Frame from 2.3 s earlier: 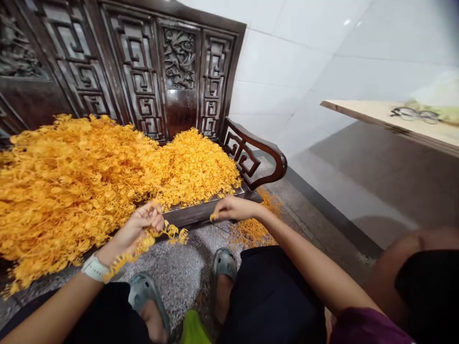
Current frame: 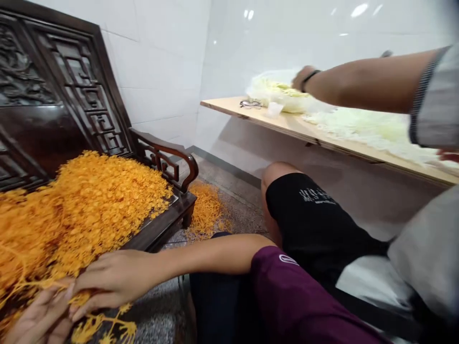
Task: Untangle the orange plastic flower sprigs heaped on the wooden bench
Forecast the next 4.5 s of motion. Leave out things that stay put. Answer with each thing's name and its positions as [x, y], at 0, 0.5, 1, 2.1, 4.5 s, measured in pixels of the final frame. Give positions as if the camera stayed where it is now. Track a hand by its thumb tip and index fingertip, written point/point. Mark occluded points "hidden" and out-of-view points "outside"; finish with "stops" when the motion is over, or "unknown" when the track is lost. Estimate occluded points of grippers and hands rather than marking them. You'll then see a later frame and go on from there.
orange plastic flower sprig: [97, 320] outside [51, 321] [22, 313] outside
right hand: [78, 311]/[77, 298] outside outside [84, 244]/[78, 247] [98, 191]/[112, 202]

